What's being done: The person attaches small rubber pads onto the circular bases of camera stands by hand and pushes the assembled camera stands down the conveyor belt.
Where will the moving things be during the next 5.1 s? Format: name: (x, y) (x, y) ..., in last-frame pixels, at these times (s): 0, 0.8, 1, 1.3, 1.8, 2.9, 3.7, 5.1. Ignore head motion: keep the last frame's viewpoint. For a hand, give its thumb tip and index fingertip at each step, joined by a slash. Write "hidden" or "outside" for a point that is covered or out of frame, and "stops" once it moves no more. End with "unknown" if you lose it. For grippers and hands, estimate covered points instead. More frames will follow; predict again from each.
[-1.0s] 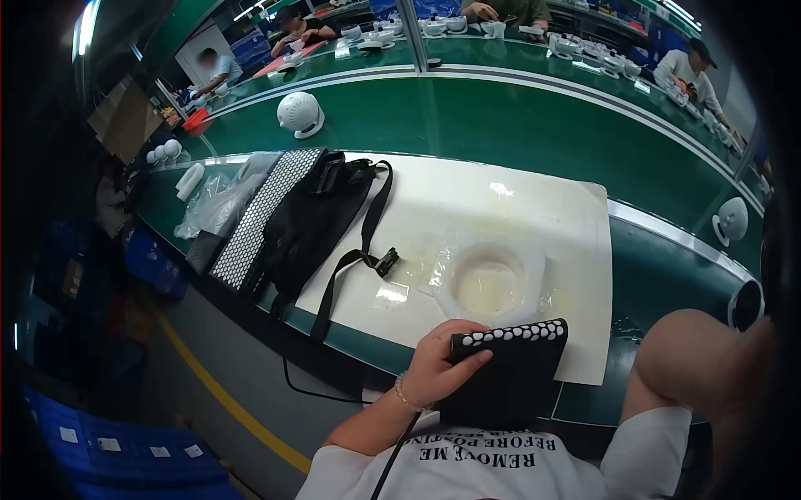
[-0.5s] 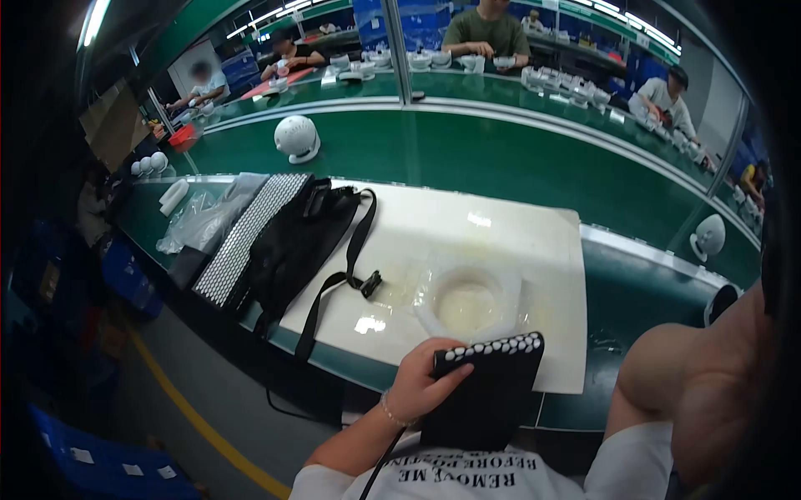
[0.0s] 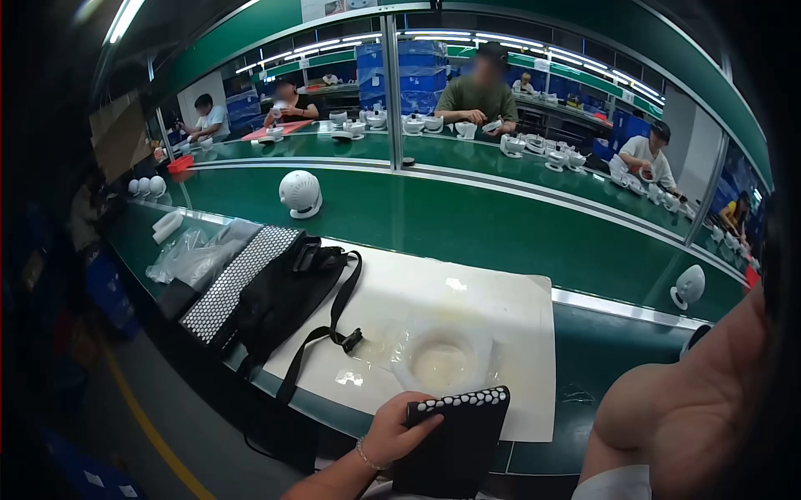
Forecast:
black sheet with white rubber pads: (454, 439) (455, 436) (455, 438) (455, 437) (456, 436) (409, 409) (457, 398) (389, 414)
left hand: (438, 420)/(432, 403) (439, 417)/(433, 401) (438, 417)/(433, 401) (437, 418)/(433, 402) (438, 417)/(434, 401) (428, 416)/(418, 398) (437, 421)/(439, 406) (364, 405)/(358, 395)

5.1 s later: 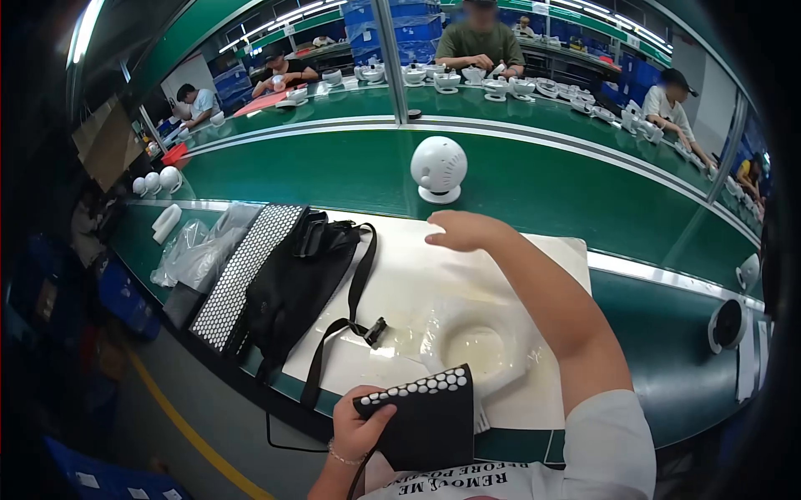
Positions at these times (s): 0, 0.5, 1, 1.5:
white round camera stand: (439, 169) (462, 162) (510, 269) (502, 369)
black sheet with white rubber pads: (423, 416) (421, 410) (423, 435) (473, 446)
left hand: (396, 409)/(387, 398) (391, 406)/(387, 398) (395, 431)/(385, 417) (442, 436)/(428, 436)
right hand: (428, 238)/(432, 222) (440, 193)/(444, 180) (553, 229)/(543, 208) (532, 416)/(541, 370)

